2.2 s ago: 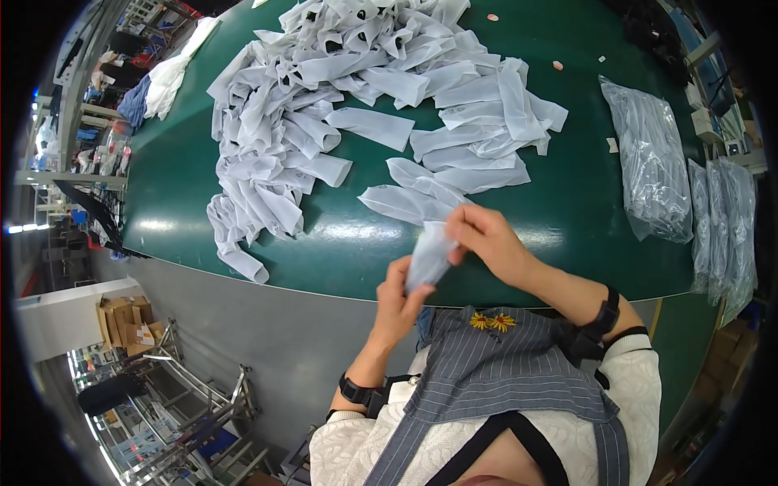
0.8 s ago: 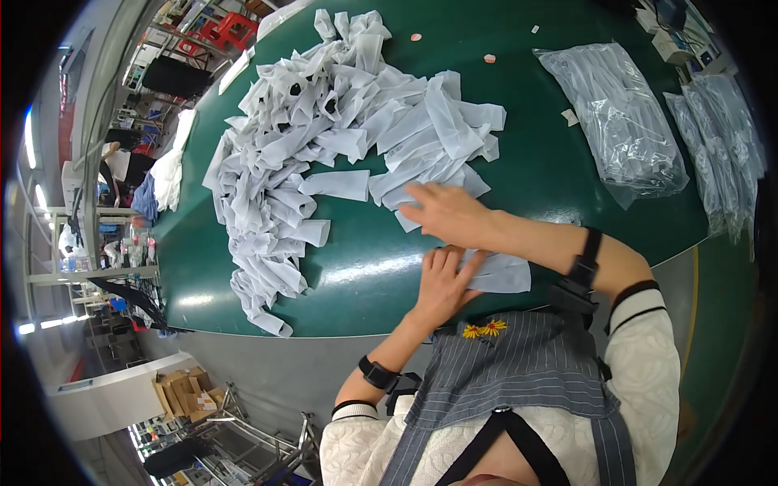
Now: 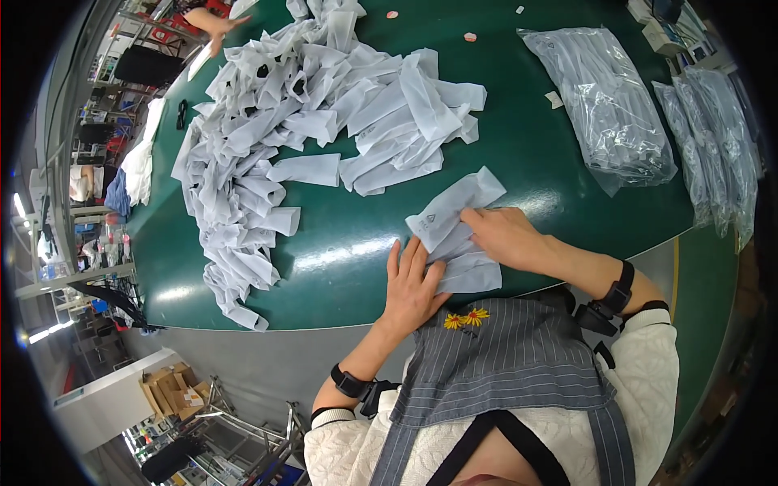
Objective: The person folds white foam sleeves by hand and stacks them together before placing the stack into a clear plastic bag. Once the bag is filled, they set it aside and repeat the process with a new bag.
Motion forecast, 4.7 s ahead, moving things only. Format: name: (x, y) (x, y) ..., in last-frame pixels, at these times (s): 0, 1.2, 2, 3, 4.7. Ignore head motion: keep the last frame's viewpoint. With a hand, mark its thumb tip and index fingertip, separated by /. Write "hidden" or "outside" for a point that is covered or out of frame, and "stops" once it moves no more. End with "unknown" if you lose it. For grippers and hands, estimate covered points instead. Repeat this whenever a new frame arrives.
filled clear plastic bag: (604, 107) (604, 107) (604, 107) (604, 107) (584, 90)
stack of white foam sleeves: (456, 261) (468, 245) (476, 224) (557, 249) (573, 131)
left hand: (445, 292)/(441, 263) (452, 277)/(453, 234) (458, 257)/(460, 208) (571, 225)/(579, 199) (589, 193)/(625, 175)
right hand: (477, 235)/(473, 221) (482, 208)/(475, 198) (509, 214)/(503, 199) (558, 279)/(569, 232) (556, 156)/(579, 112)

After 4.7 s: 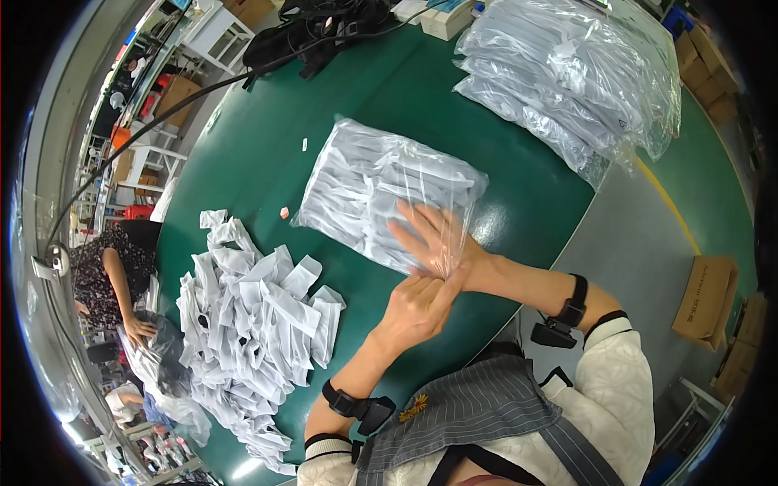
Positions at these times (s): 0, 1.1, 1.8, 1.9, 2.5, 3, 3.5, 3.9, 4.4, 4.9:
filled clear plastic bag: (389, 197) (388, 195) (389, 198) (394, 193) (376, 208) (377, 209) (565, 143) (545, 43) (586, 34) (586, 34)
left hand: (444, 288)/(459, 257) (491, 187)/(488, 180) (428, 265)/(432, 275) (429, 271)/(429, 276) (405, 288)/(413, 288) (396, 289)/(411, 282) (406, 178)/(426, 156) (464, 3)/outside unknown
right hand: (410, 266)/(398, 221) (479, 217)/(473, 209) (442, 258)/(437, 259) (439, 251)/(433, 252) (483, 231)/(483, 213) (406, 248)/(413, 265) (695, 113)/(682, 171) (638, 81)/(628, 91) (617, 103)/(612, 79) (534, 174)/(519, 174)

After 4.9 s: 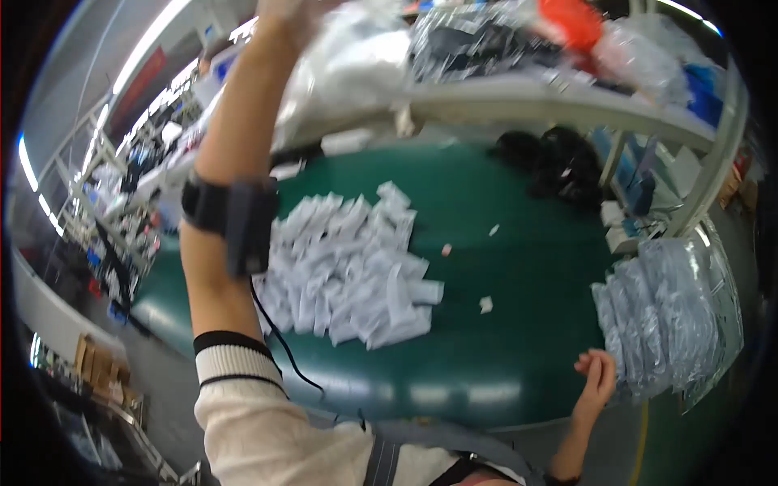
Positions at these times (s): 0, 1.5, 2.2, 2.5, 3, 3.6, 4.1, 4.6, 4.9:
clear plastic bag: hidden (477, 351) (490, 313) (488, 313) (497, 311) stops
stack of white foam sleeves: hidden hidden hidden hidden (400, 353) (387, 389) (377, 363) (395, 370) (406, 363)
left hand: outside (476, 329)/(479, 332) (481, 351)/(475, 333) (478, 336)/(474, 325) (399, 360)/(398, 341) (378, 396)/(381, 383) (370, 375)/(374, 359) (382, 380)/(393, 362) (393, 379)/(404, 360)
right hand: (592, 355)/(585, 349) (538, 389)/(543, 380) (491, 321)/(496, 293) (490, 362)/(483, 342) (425, 359)/(427, 352) (391, 326)/(390, 316) (399, 356)/(398, 349) (421, 368)/(423, 372) (419, 322)/(429, 312)

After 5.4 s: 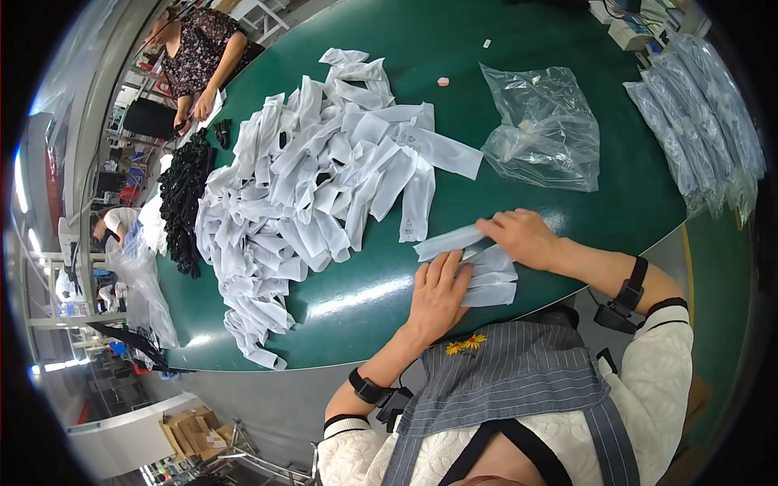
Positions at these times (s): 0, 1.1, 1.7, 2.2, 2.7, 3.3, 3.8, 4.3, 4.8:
clear plastic bag: (545, 129) (545, 129) (545, 129) (578, 169) (598, 140) (599, 148) stops
stack of white foam sleeves: (477, 277) (464, 270) (465, 269) (572, 157) (599, 115) stops
stack of white foam sleeves: hidden hidden hidden hidden hidden (535, 236) (505, 272) (487, 257) (457, 272)
white foam sleeve: hidden (442, 200) (442, 200) (442, 200) (442, 200) (442, 200) (442, 200) (442, 200) (434, 263)
left hand: (462, 302)/(469, 265) (454, 299)/(452, 249) (452, 262)/(447, 210) (627, 264)/(644, 251) (579, 204)/(592, 179) (515, 234)/(529, 208) (483, 289)/(490, 274) (479, 272)/(477, 249) (461, 290)/(447, 268)
right hand: (499, 233)/(488, 225) (486, 239)/(487, 234) (481, 297)/(457, 251) (571, 195)/(590, 144) (614, 146)/(619, 131) (558, 239)/(552, 228) (540, 247)/(540, 242) (505, 228)/(509, 229) (473, 231)/(460, 227)

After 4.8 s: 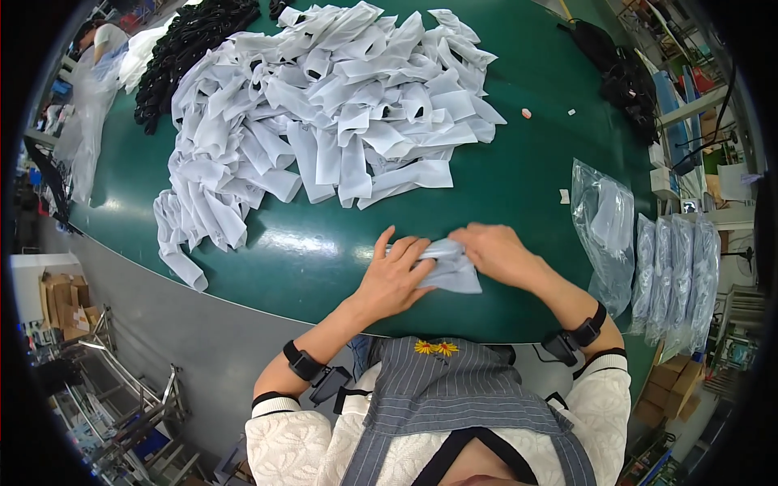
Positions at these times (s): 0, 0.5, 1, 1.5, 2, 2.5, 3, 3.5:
stack of white foam sleeves: (440, 267) (429, 250) (464, 277) (452, 267) (494, 300) (599, 243) (583, 209) (597, 208)
left hand: (431, 286)/(433, 259) (420, 274)/(417, 237) (445, 300)/(458, 255) (425, 297)/(441, 247) (505, 257)/(512, 209) (608, 308)/(622, 304) (564, 246)/(582, 225) (456, 141)/(457, 115)
right hand: (472, 238)/(463, 228) (460, 229)/(452, 220) (471, 195)/(466, 187) (463, 264)/(456, 233) (479, 333)/(499, 285) (590, 274)/(604, 254) (576, 231)/(597, 215) (570, 260)/(578, 240)

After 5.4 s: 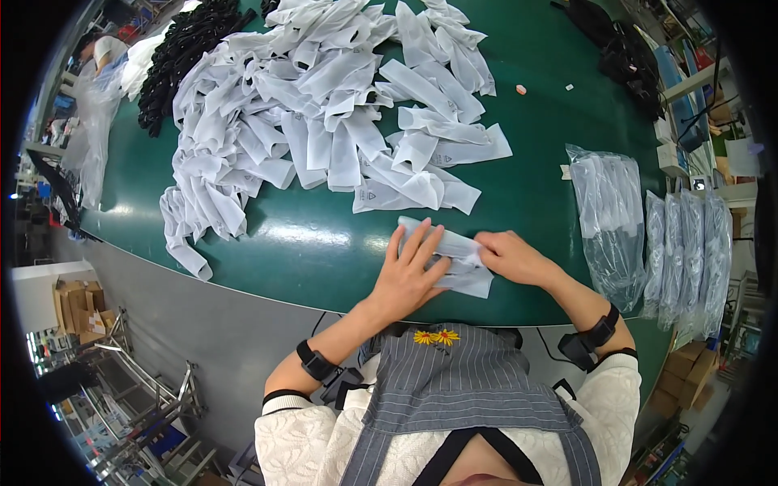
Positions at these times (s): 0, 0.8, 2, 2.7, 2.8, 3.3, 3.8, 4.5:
clear plastic bag: (609, 221) (609, 221) (609, 221) (615, 204) (610, 205) (616, 210) stops
stack of white foam sleeves: (447, 259) (415, 256) (423, 244) (598, 212) (599, 191) hidden hidden hidden
stack of white foam sleeves: hidden hidden hidden hidden hidden (434, 184) (430, 203) (458, 211)
left hand: (442, 285)/(449, 260) (405, 281)/(404, 243) (422, 226)/(426, 190) (613, 285)/(626, 283) (618, 290)/(631, 287) (427, 148)/(435, 123) (421, 205)/(435, 177) (436, 228)/(452, 207)
right hand: (486, 247)/(481, 240) (439, 232)/(440, 221) (421, 274)/(423, 228) (594, 234)/(620, 211) (596, 195)/(624, 177) (590, 292)/(590, 283) (457, 211)/(453, 198) (446, 155)/(442, 143)

